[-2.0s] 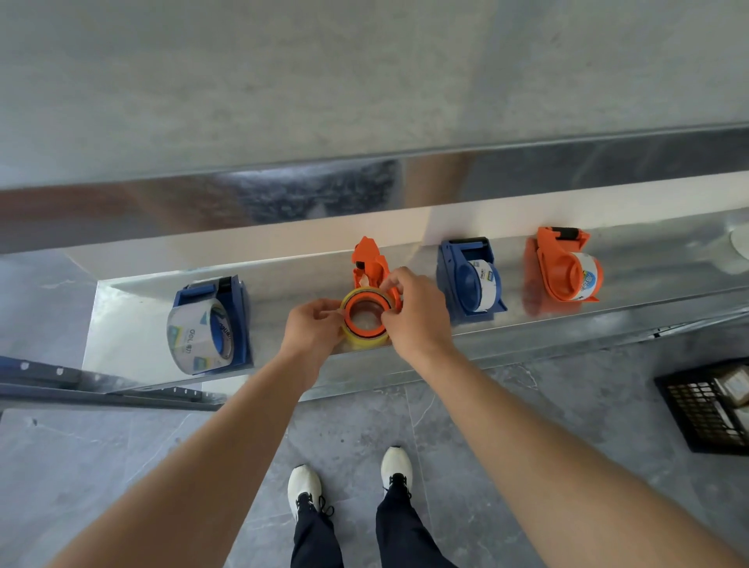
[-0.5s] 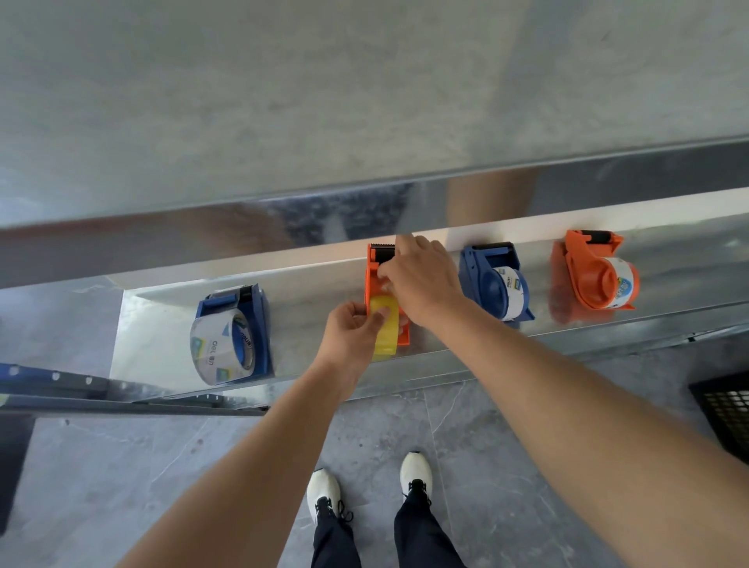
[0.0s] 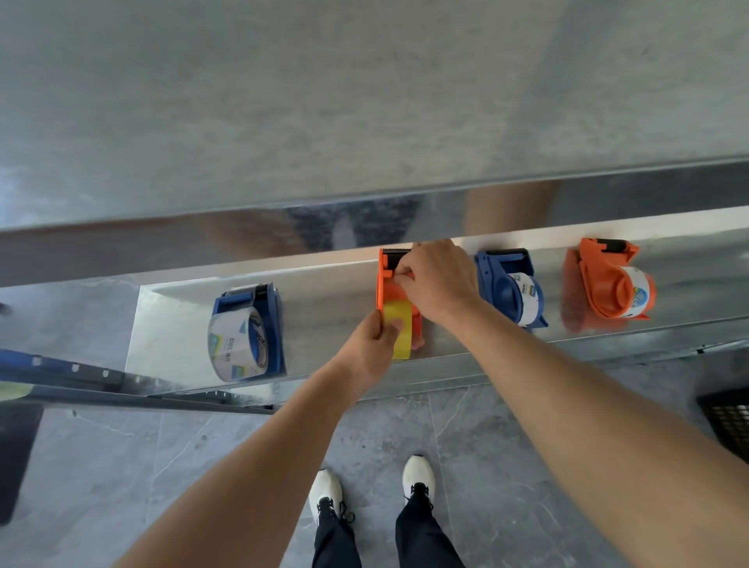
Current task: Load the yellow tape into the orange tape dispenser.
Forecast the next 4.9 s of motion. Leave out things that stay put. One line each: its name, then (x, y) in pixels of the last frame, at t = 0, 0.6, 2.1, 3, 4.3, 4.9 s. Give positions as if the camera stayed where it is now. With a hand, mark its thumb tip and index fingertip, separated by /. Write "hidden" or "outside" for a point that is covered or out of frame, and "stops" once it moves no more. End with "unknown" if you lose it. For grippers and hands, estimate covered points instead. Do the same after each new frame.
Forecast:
yellow tape roll: (399, 327) (398, 329) (398, 335) (399, 338) (382, 334) (391, 324)
left hand: (395, 322)/(407, 324) (395, 308)/(405, 323) (404, 301)/(413, 329) (405, 361)/(406, 343) (387, 347)/(381, 334) (401, 310)/(390, 318)
right hand: (399, 264)/(398, 268) (402, 270)/(398, 274) (399, 243)/(396, 249) (396, 223)/(399, 227) (393, 260)/(389, 283) (418, 275)/(418, 287)

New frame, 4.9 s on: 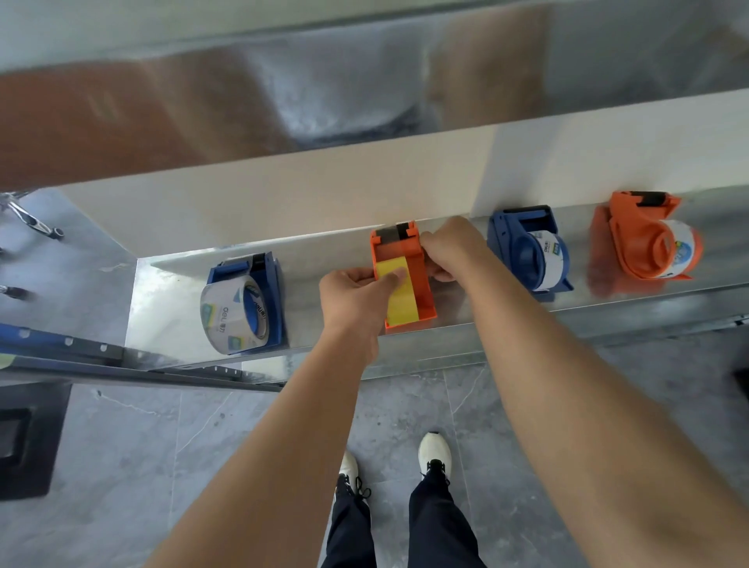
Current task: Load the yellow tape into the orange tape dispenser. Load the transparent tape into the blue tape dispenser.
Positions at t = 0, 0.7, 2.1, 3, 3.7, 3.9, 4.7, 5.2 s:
empty tape core: (547, 259) (547, 259) (547, 259) (547, 259) (550, 262) (548, 267) (554, 281) (538, 279)
left hand: (407, 273)/(394, 282) (413, 270)/(398, 285) (405, 270)/(405, 265) (600, 216)/(556, 212) (548, 267)/(527, 235) (538, 280)/(537, 240) (548, 271)/(531, 261) (541, 281)/(511, 260)
right hand: (426, 238)/(426, 252) (453, 226)/(442, 244) (548, 231)/(505, 267) (710, 158)/(649, 194) (580, 244)/(563, 252) (569, 273)/(560, 257) (578, 266)/(593, 258) (580, 262)/(582, 243)

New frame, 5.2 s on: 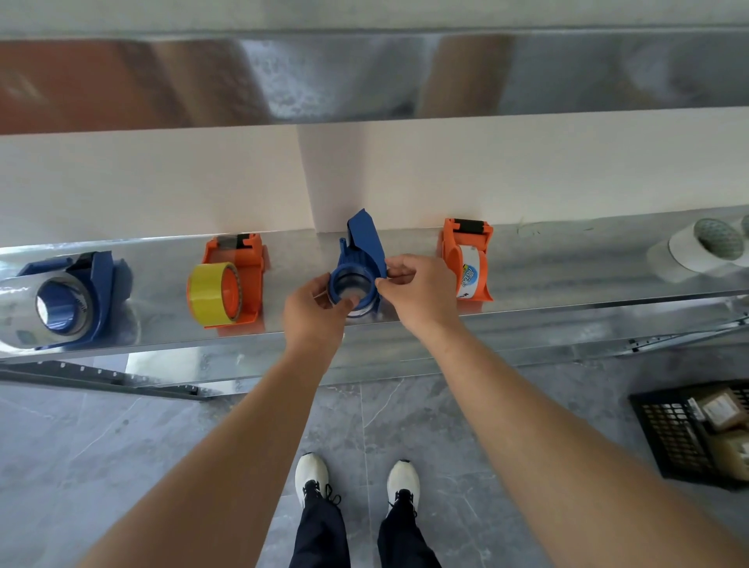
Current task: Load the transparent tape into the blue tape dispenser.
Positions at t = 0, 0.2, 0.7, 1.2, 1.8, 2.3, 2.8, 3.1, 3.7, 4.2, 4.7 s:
empty tape core: (353, 293) (352, 291) (350, 290) (349, 295) (351, 257) (452, 238) outside outside outside outside outside
left hand: (354, 295)/(335, 274) (352, 295)/(334, 273) (351, 297)/(333, 275) (328, 271)/(336, 280) (312, 238)/(330, 252) (406, 207)/(422, 212) (711, 241)/(706, 234) outside outside outside outside
right hand: (380, 279)/(387, 262) (391, 273)/(393, 255) (392, 266)/(401, 245) (366, 303)/(379, 268) (382, 267)/(382, 252) (496, 255)/(491, 229) outside outside outside outside outside

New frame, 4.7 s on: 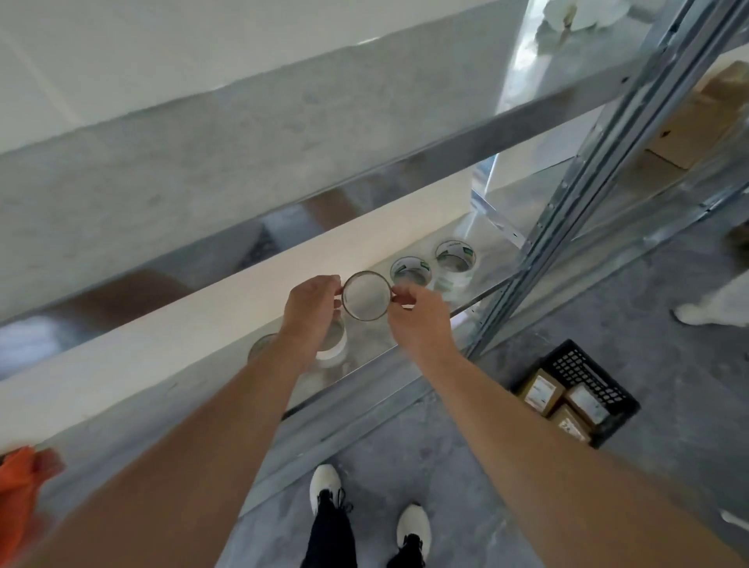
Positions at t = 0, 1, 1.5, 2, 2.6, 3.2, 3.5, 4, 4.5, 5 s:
empty tape core: (366, 295) (366, 311) stops
transparent tape roll: (411, 274) (411, 274) (411, 274) (410, 277) (407, 264) (374, 290) (333, 322) (186, 406) (12, 491) outside
left hand: (336, 281)/(347, 288) (362, 295)/(353, 295) (392, 267)/(388, 254) (395, 268)/(394, 280) (386, 254)/(390, 257) (330, 292)/(344, 284) (265, 341)/(286, 322) (3, 500)/(51, 455) outside outside
right hand: (398, 305)/(391, 291) (390, 333)/(380, 314) (439, 295)/(436, 295) (422, 284)/(430, 279) (429, 279)/(435, 274) (401, 313)/(406, 287) (350, 360)/(364, 324) (155, 508)/(192, 436) outside outside

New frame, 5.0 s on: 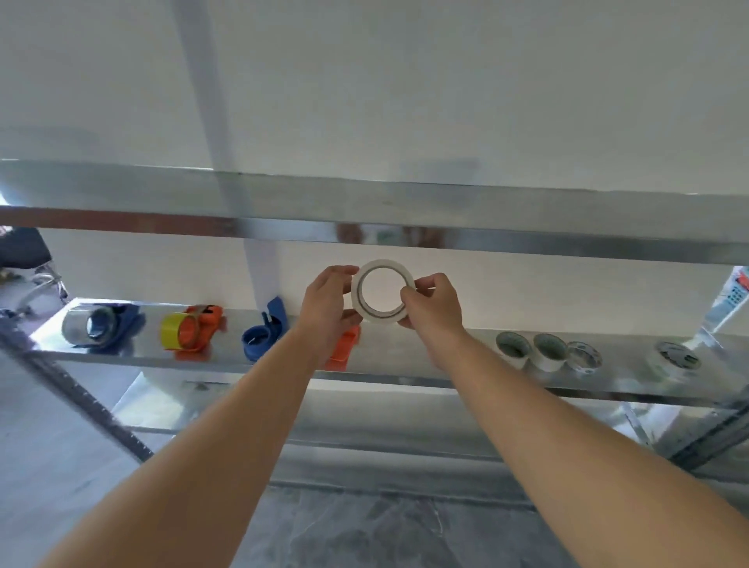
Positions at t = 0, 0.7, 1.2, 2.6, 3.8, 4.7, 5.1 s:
transparent tape roll: (383, 290) (225, 291) (220, 290) (204, 273) (203, 286) (200, 296) (193, 299)
left hand: (350, 287)/(361, 272) (181, 279)/(196, 273) (190, 289)/(194, 281) (176, 262)/(183, 255) (176, 271)/(186, 261) (178, 297)/(180, 281) (179, 301)/(178, 278)
right hand: (405, 293)/(412, 289) (247, 289)/(259, 286) (235, 283)/(241, 264) (210, 257)/(219, 247) (209, 268)/(217, 254) (203, 282)/(207, 264) (187, 275)/(203, 275)

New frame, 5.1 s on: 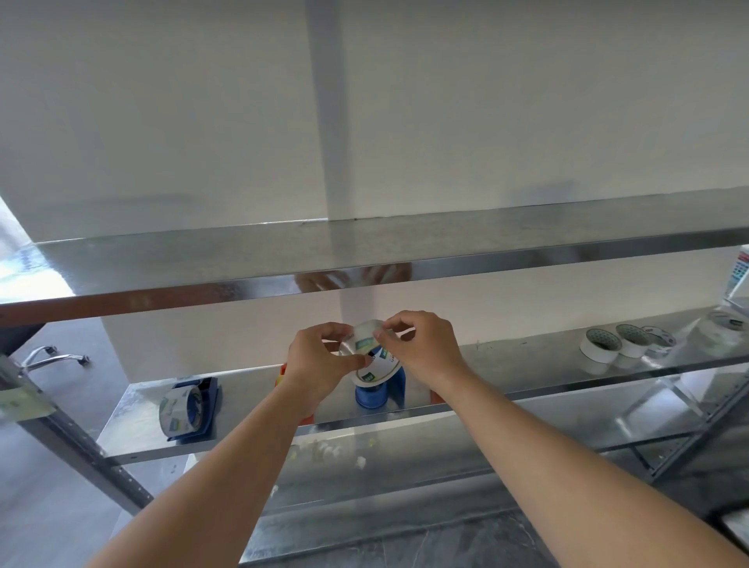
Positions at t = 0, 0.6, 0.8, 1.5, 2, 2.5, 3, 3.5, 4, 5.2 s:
transparent tape roll: (373, 353) (375, 357) (372, 356) (362, 366) (369, 372) (373, 374) (369, 375) (369, 380) stops
left hand: (370, 358)/(353, 334) (372, 362)/(356, 336) (367, 361)/(352, 339) (349, 360)/(337, 350) (357, 369)/(353, 361) (355, 374)/(356, 367) (351, 375)/(353, 370) (354, 375)/(356, 372) (352, 380)/(354, 373) (350, 380)/(356, 379)
right hand: (378, 329)/(383, 326) (399, 324)/(401, 340) (405, 327)/(402, 336) (380, 343)/(379, 343) (387, 358)/(386, 352) (392, 360)/(391, 352) (378, 367)/(382, 357) (373, 376)/(374, 369) (376, 372)/(377, 365) (393, 385)/(384, 376)

